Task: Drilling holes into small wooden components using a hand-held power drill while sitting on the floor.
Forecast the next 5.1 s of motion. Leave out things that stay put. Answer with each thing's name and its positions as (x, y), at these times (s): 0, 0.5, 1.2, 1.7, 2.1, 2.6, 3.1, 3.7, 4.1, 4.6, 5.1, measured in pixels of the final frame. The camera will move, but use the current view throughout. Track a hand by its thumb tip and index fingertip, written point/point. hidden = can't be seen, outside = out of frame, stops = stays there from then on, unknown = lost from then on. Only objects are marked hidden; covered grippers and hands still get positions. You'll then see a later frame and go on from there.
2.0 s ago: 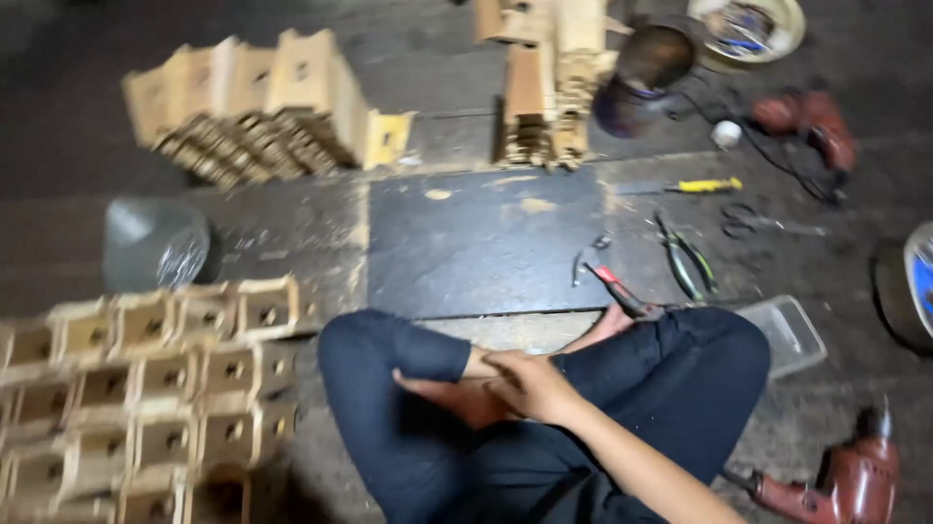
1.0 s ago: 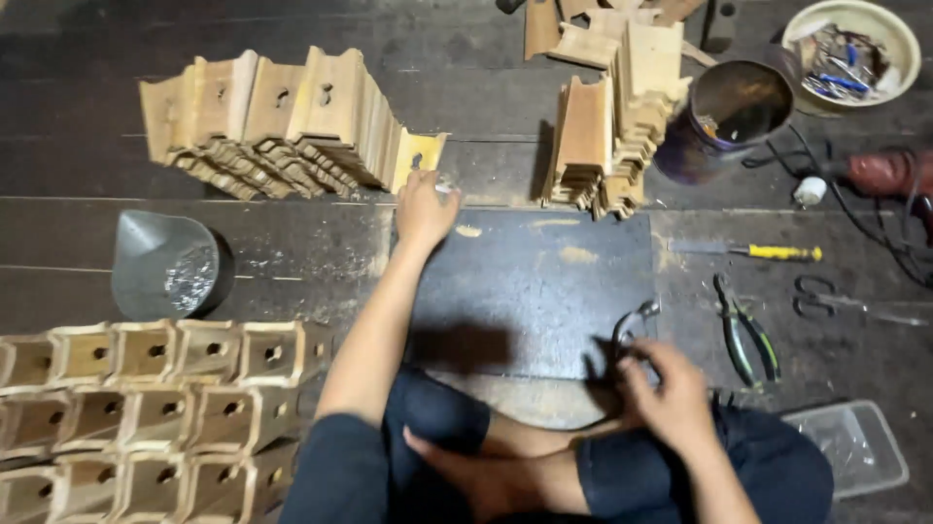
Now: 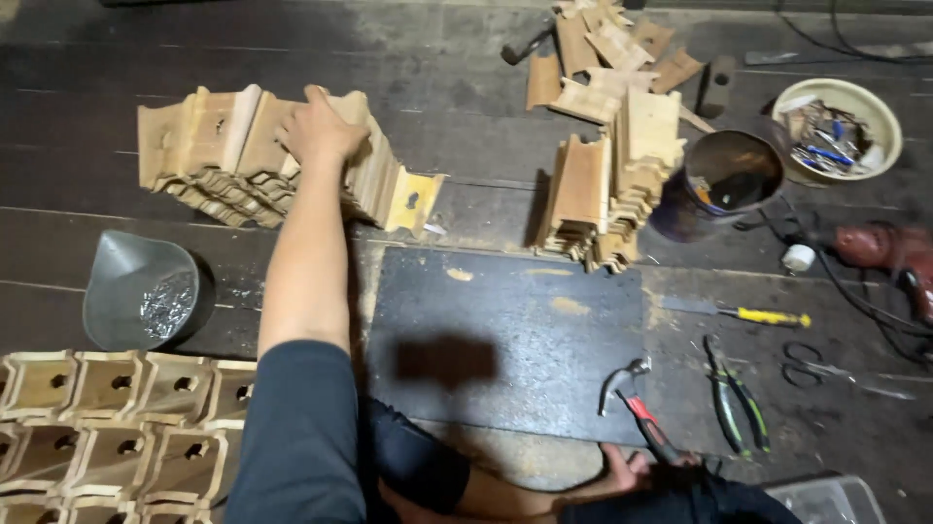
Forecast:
red power drill with black chuck: outside outside outside outside outside outside (658, 492) (601, 450) (584, 440) (560, 433) (542, 394)
pale wooden panel with keyhole cutout: (335, 124) (481, 300) (451, 312) (440, 304) (500, 348) (541, 386) (542, 376) (547, 373) (547, 373) (547, 375) (537, 371)
left hand: (371, 126)/(325, 100) (472, 336)/(483, 279) (498, 334)/(446, 301) (480, 366)/(456, 304) (474, 386)/(507, 338) (542, 420)/(532, 377) (537, 410)/(516, 367) (549, 416)/(522, 366) (555, 417)/(522, 366) (556, 428)/(522, 366) (504, 379)/(495, 359)
right hand: (737, 506)/(737, 483) outside outside outside unknown

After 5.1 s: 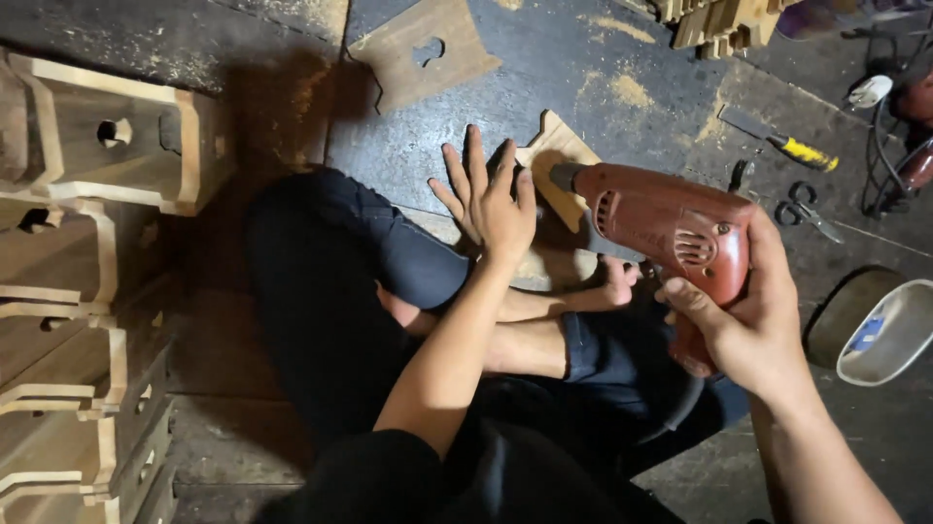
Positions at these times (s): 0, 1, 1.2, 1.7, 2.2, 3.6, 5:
red power drill with black chuck: (663, 226) (619, 203) (630, 207) (661, 244) (643, 241) (677, 292) (651, 215)
pale wooden panel with keyhole cutout: (561, 167) (556, 162) (557, 161) (568, 169) (571, 170) (577, 184) (568, 175)
left hand: (523, 171)/(514, 142) (538, 198)/(510, 142) (542, 197)/(513, 141) (544, 197)/(512, 139) (554, 219)/(529, 141) (555, 222)/(552, 158) (525, 172)/(534, 139)
right hand: (671, 280)/(724, 202) (636, 258)/(657, 165) (648, 269)/(679, 181) (667, 296)/(707, 219) (648, 303)/(680, 206) (677, 341)/(723, 268) (655, 262)/(694, 189)

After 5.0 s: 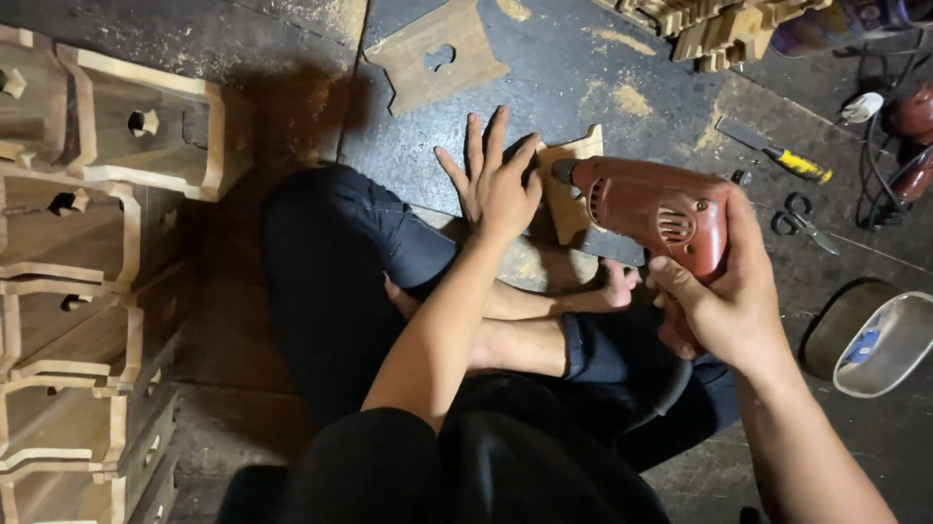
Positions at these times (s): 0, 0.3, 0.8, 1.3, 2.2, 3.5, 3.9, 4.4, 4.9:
red power drill with black chuck: (652, 213) (647, 210) (644, 200) (665, 245) (720, 272) (731, 325) (693, 320) (677, 303) (662, 296)
pale wooden panel with keyhole cutout: (573, 178) (573, 178) (574, 178) (579, 182) (582, 185) (557, 65) stops
brown wooden panel with keyhole cutout: (439, 58) (439, 58) (439, 58) (439, 58) (439, 58) (555, 218) (575, 200) (582, 195) (582, 195)
left hand: (531, 175)/(541, 144) (543, 179)/(541, 145) (547, 205)/(538, 138) (548, 204)/(544, 138) (559, 214)/(543, 136) (527, 247)/(575, 215) (556, 223)/(563, 173) (569, 235)/(565, 168) (569, 250)/(566, 168)
right hand: (655, 257)/(693, 188) (653, 258)/(683, 190) (651, 249)/(682, 168) (665, 292)/(701, 220) (725, 330)/(781, 256) (726, 378)/(805, 328) (690, 367)/(747, 305) (676, 352)/(730, 290) (664, 348)/(711, 272)

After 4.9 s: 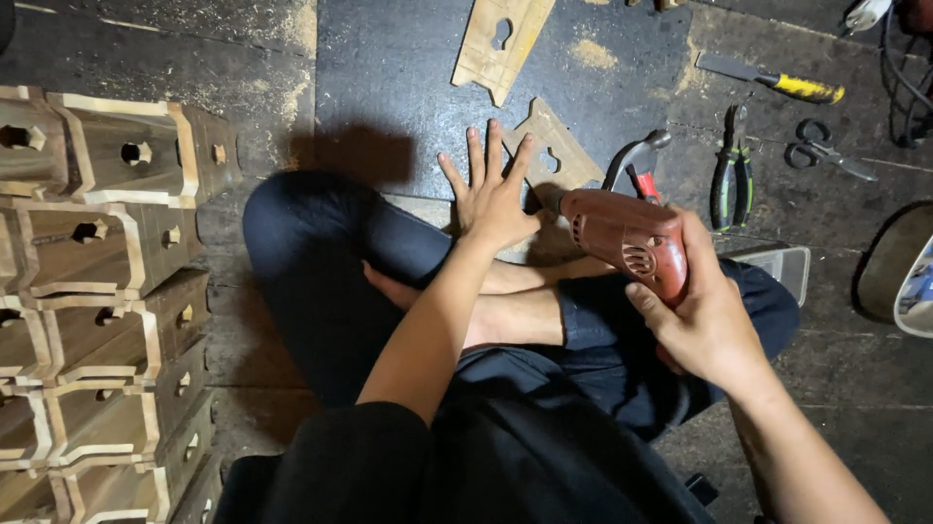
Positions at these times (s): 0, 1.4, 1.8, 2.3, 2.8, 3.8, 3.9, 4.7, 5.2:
red power drill with black chuck: (627, 240) (572, 169) (598, 177) (612, 210) (596, 214) (687, 246) (672, 249) (632, 237) (608, 226)
brown wooden panel with keyhole cutout: (550, 159) (535, 143) (538, 141) (544, 154) (546, 157) (539, 168) (544, 166) (545, 151) (544, 151)
left hand: (549, 217)/(530, 135) (520, 181)/(504, 125) (518, 181)/(503, 119) (528, 183)/(508, 125) (523, 203)/(507, 126) (503, 193)/(525, 141) (517, 203)/(533, 142) (540, 194)/(527, 127) (524, 214)/(526, 126)
right hand: (636, 292)/(674, 207) (584, 219)/(606, 125) (613, 234)/(649, 132) (620, 255)/(646, 172) (601, 262)/(633, 173) (687, 299)/(754, 222) (678, 299)/(743, 224) (638, 283)/(687, 204) (620, 272)/(646, 188)

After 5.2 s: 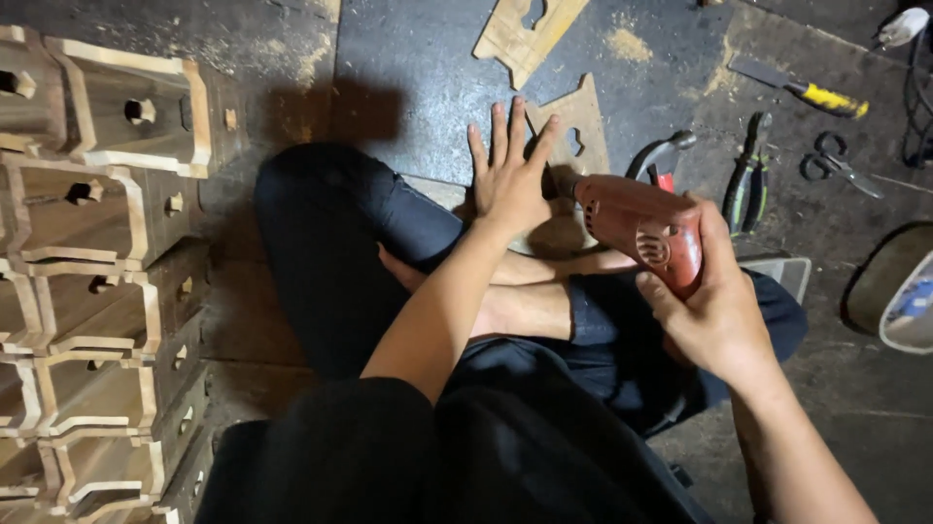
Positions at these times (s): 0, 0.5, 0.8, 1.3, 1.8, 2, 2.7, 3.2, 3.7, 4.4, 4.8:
red power drill with black chuck: (641, 229) (657, 171) (638, 158) (617, 156) (659, 193) (659, 206) (641, 194) (650, 222) (706, 207) (761, 192) (751, 197)
brown wooden panel with keyhole cutout: (571, 141) (566, 134) (566, 132) (570, 127) (568, 140) (571, 140) (572, 139) (553, 132) (579, 134) outside (521, 41)
left hand: (543, 204)/(556, 112) (530, 137)/(530, 101) (530, 134)/(533, 105) (542, 169)/(532, 103) (541, 160)/(535, 98) (547, 162)/(535, 101) (544, 170)/(535, 98) (545, 181)/(510, 107) (620, 157)/(543, 66) (575, 26)/outside (539, 99)/outside
right hand: (650, 277)/(685, 194) (661, 225)/(710, 138) (640, 209)/(679, 136) (624, 216)/(660, 115) (658, 241)/(704, 156) (655, 251)/(694, 178) (649, 244)/(691, 148) (654, 267)/(688, 181) (527, 341)/(557, 273) (748, 233)/(823, 215) (746, 229)/(816, 215)

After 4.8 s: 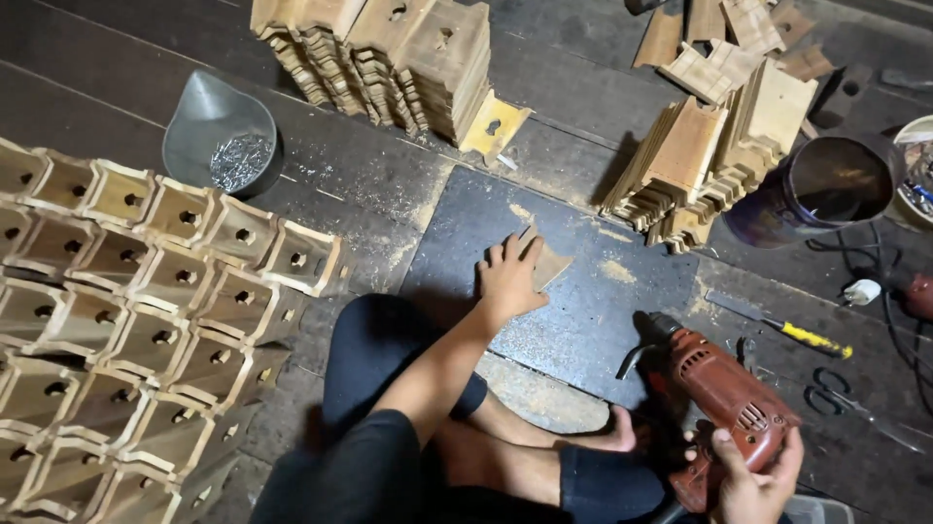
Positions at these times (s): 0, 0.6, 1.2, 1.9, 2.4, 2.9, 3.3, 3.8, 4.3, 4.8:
brown wooden panel with keyhole cutout: (536, 262) (526, 177) (502, 116) (542, 135) (565, 135) (567, 149) stops
brown wooden panel with keyhole cutout: (443, 39) (443, 39) (443, 39) (443, 39) (443, 39) (443, 39) (443, 39) (452, 23) (543, 290) (530, 290)
left hand: (548, 299)/(540, 239) (545, 203)/(526, 151) (527, 149)/(502, 106) (554, 166)/(532, 109) (579, 166)/(558, 106) (558, 92)/(546, 75) (475, 67)/(448, 52) (488, 61)/(439, 38) (511, 304)/(537, 283) (569, 309)/(511, 269)
right hand: (722, 428)/(791, 429) (716, 429)/(784, 417) (714, 417)/(780, 409) (713, 415)/(779, 406) (718, 409)/(782, 410) (721, 418)/(787, 413) (725, 421)/(792, 420) (719, 430)/(787, 422) (721, 435)/(789, 424) (725, 443)/(793, 429)

